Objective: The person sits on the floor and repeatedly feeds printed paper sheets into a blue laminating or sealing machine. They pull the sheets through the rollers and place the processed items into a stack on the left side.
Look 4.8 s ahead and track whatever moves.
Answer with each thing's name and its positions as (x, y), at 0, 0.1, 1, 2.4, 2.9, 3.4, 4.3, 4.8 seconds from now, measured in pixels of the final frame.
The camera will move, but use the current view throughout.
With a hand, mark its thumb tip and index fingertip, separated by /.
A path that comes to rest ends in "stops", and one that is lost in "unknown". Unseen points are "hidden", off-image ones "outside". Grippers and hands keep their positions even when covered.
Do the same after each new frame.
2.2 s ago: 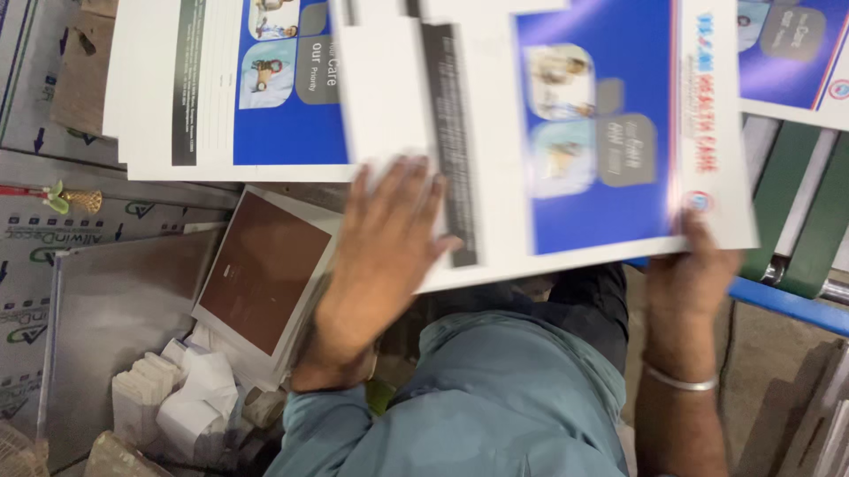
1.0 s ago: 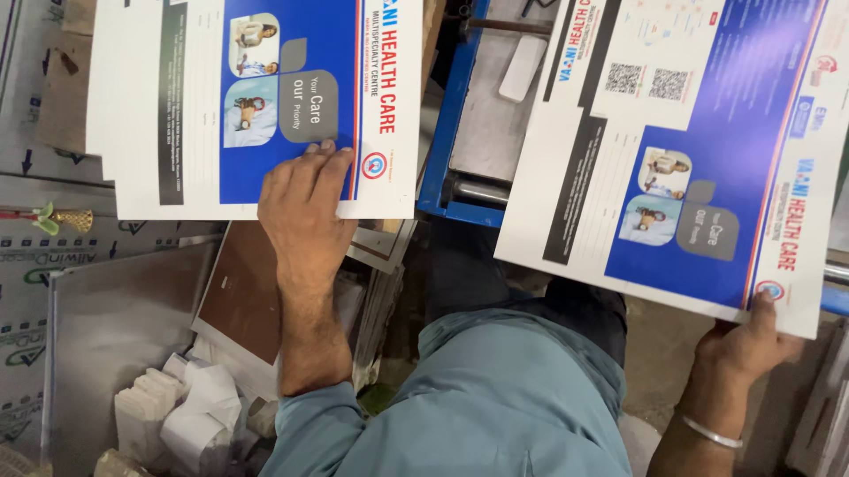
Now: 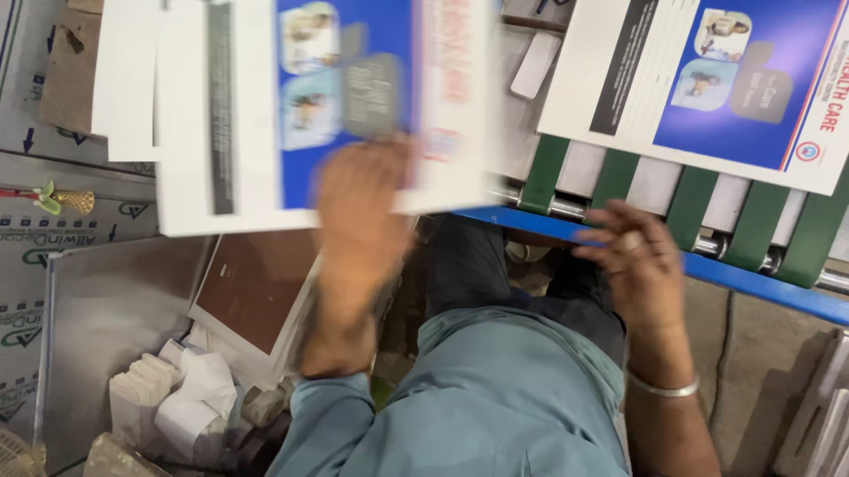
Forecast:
blue and white printed sheet: (325, 73) (408, 79) (716, 107) (597, 73) (597, 73) (597, 73) hidden hidden
blue and white printed sheet: (133, 66) (133, 66) (133, 66) (240, 83) (325, 115) (296, 130) (190, 164) (628, 80)
left hand: (400, 193)/(405, 151) (505, 240)/(506, 186) (368, 166)/(366, 131) (357, 180)/(351, 140) (369, 160)/(362, 134) (354, 186)/(346, 157) (307, 165)/(295, 129) (456, 248)/(446, 192)
right hand: (630, 236)/(615, 209) (577, 253)/(566, 210) (782, 275)/(815, 254) (739, 267)/(725, 250) (617, 323)/(599, 293) (603, 361)/(590, 320) (607, 319)/(596, 271) (735, 209)/(766, 189)

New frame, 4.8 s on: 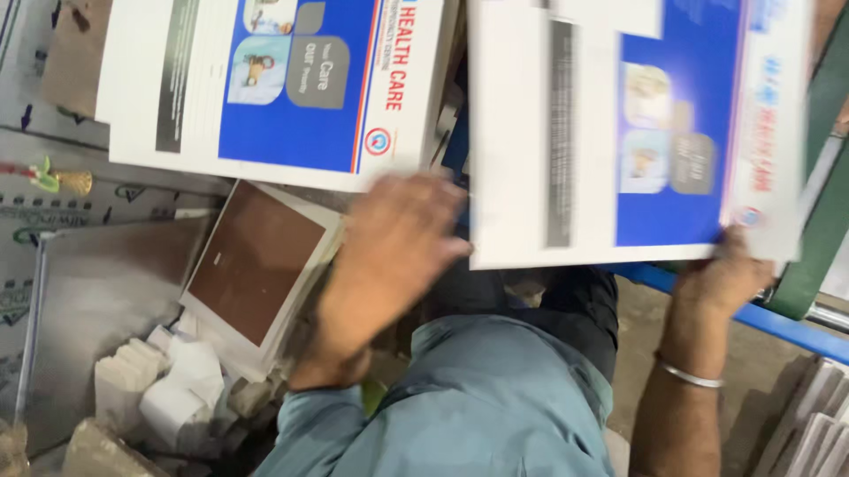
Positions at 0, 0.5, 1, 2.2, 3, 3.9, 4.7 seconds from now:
blue and white printed sheet: (637, 86) (728, 47) (747, 26) hidden hidden hidden hidden
blue and white printed sheet: (279, 53) (279, 53) (297, 17) (734, 83) (719, 67) hidden hidden
blue and white printed sheet: hidden hidden hidden (286, 20) (286, 20) (533, 85) (708, 116)
left hand: (459, 250)/(451, 193) (374, 191)/(374, 149) (380, 203)/(364, 154) (373, 179)/(381, 136) (377, 163)/(366, 137) (498, 216)/(481, 134) (372, 159)/(373, 137)
right hand: (735, 221)/(766, 203) (821, 184)/(837, 184) (749, 197)/(754, 195) (812, 236)/(839, 227) (780, 208)/(789, 195) (683, 187)/(699, 151) (767, 278)/(792, 264)

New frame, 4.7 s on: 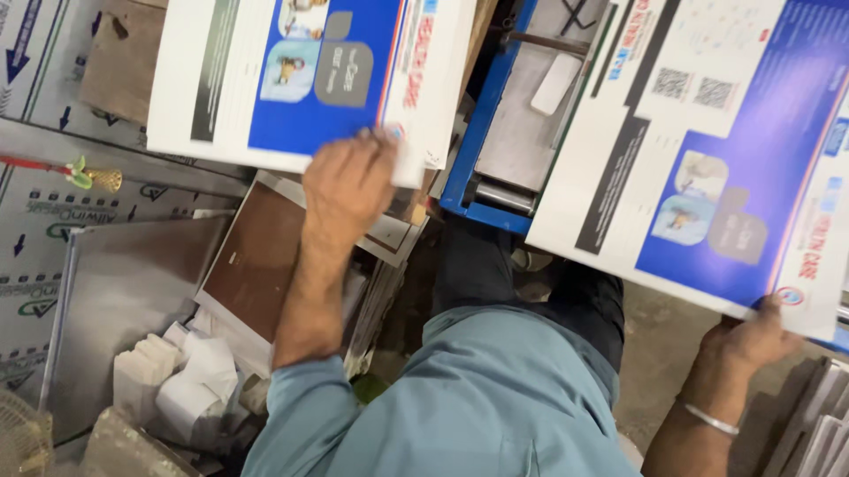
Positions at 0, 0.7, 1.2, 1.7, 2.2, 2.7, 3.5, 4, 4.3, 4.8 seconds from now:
blue and white printed sheet: (716, 126) (733, 109) (759, 62) (759, 62) (759, 62) hidden hidden hidden hidden hidden
blue and white printed sheet: (305, 46) (305, 46) (305, 27) (416, 49) (690, 79) (707, 162) (727, 108) (766, 87) stops
blue and white printed sheet: hidden hidden hidden (314, 34) (314, 34) (314, 34) (314, 34) (301, 46) (455, 86) (705, 100)
left hand: (387, 158)/(389, 136) (393, 190)/(397, 155) (360, 181)/(366, 145) (487, 231)/(492, 192) (407, 187)/(399, 139) (392, 181)/(392, 137) (385, 177)/(393, 147) (360, 169)/(368, 125) (558, 273)/(569, 214) (415, 176)/(400, 116)
right hand: (774, 291)/(800, 278) (771, 264)/(790, 247) (753, 260)/(744, 253) (579, 245)/(568, 212) (775, 234)/(813, 214) (756, 333)/(779, 320) (773, 260)/(778, 247) (699, 273)/(688, 256) (582, 252)/(565, 224) (788, 262)/(816, 240)

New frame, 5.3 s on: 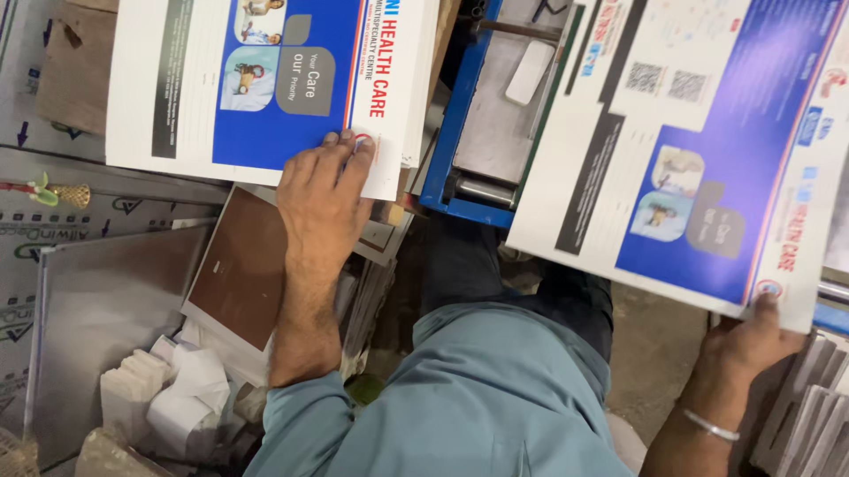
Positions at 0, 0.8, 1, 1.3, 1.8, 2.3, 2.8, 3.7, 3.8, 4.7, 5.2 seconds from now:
blue and white printed sheet: (690, 126) (715, 102) (720, 83) (748, 58) (748, 58) hidden hidden hidden hidden hidden hidden
blue and white printed sheet: (265, 53) (265, 53) (265, 53) (261, 40) (431, 97) (701, 78) (678, 155) (804, 126) outside stops
blue and white printed sheet: hidden hidden hidden hidden (271, 35) (271, 35) (271, 35) (271, 35) (271, 35) (292, 17) (416, 71)
left hand: (370, 175)/(368, 141) (363, 167)/(364, 140) (361, 167)/(363, 138) (350, 192)/(356, 144) (546, 266)/(551, 202) (370, 162)/(368, 118) (368, 160)/(369, 127) (366, 151)/(369, 127) (367, 155)/(370, 123) (371, 189)/(370, 139) (483, 211)/(492, 165)
right hand: (768, 288)/(788, 270) (767, 241)/(787, 224) (761, 232)/(760, 219) (742, 250)/(733, 244) (587, 207)/(585, 175) (803, 231)/(822, 215) (737, 313)/(760, 296) (760, 238)/(757, 226) (757, 248)/(756, 236) (734, 277)/(741, 270) (590, 252)/(578, 212)

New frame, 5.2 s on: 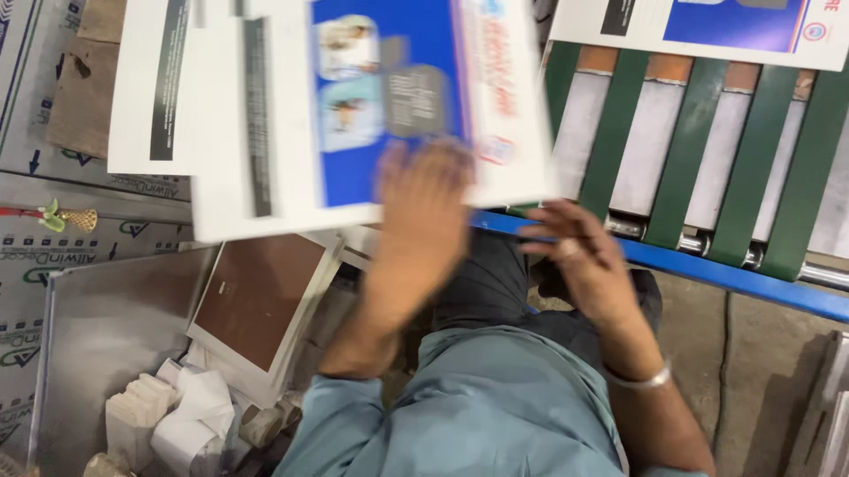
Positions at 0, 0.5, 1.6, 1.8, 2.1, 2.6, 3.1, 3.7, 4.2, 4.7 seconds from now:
blue and white printed sheet: (365, 73) (640, 75) (677, 53) (679, 27) (679, 27) (679, 27) hidden hidden hidden hidden
blue and white printed sheet: (153, 60) (153, 60) (153, 60) (260, 65) (247, 61) (374, 87) (658, 66) (658, 94) (662, 60) (643, 27)
blue and white printed sheet: hidden hidden hidden hidden hidden (258, 63) (258, 63) (258, 63) (258, 63) (237, 69)
left hand: (458, 210)/(462, 165) (367, 185)/(353, 131) (348, 186)/(352, 158) (352, 185)/(351, 159) (302, 191)/(306, 146) (519, 249)/(512, 182) (357, 181)/(346, 133) (348, 178)/(353, 152) (353, 183)/(352, 149) (308, 176)/(308, 130)
right hand: (566, 246)/(554, 209) (777, 200)/(795, 186) (773, 205)/(767, 193) (762, 222)/(764, 215) (676, 216)/(675, 204) (560, 197)/(543, 177) (788, 224)/(803, 205) (773, 287)/(777, 269) (787, 227)/(786, 218) (697, 231)/(690, 219)

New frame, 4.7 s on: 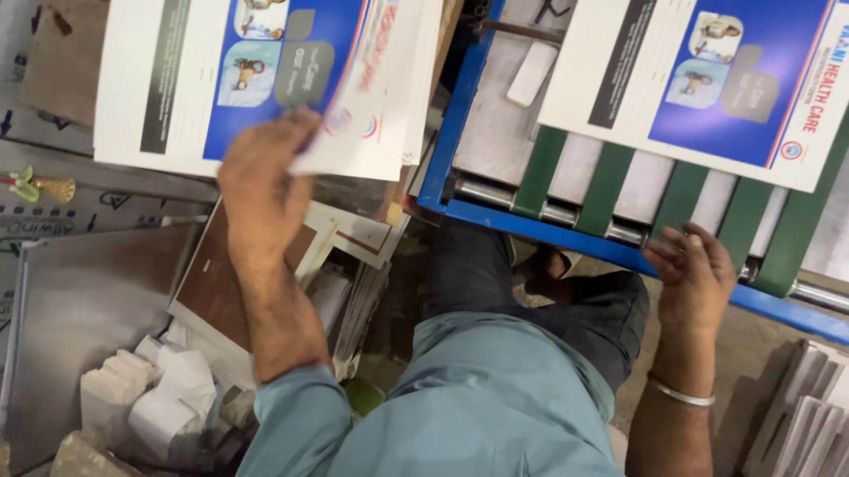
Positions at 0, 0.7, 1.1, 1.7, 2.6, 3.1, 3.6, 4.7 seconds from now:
blue and white printed sheet: (239, 46) (599, 83) (703, 87) (686, 117) (745, 34) (745, 34) hidden hidden
blue and white printed sheet: (385, 106) (385, 106) (385, 106) (385, 106) (266, 46) (555, 76) (692, 92) (695, 82)
blue and white printed sheet: hidden hidden hidden hidden (239, 38) (239, 38) (239, 38) (272, 31)
left hand: (309, 167)/(313, 118) (426, 209)/(406, 146) (364, 160)/(371, 136) (363, 167)/(371, 135) (348, 170)/(349, 122) (457, 217)/(441, 152) (372, 164)/(376, 126) (361, 171)/(359, 139)
right hand: (693, 238)/(686, 226) (728, 201)/(741, 177) (802, 242)/(822, 222) (746, 287)/(766, 267) (677, 221)/(661, 199) (698, 201)/(715, 166) (796, 250)/(813, 243) (774, 222)/(783, 206)

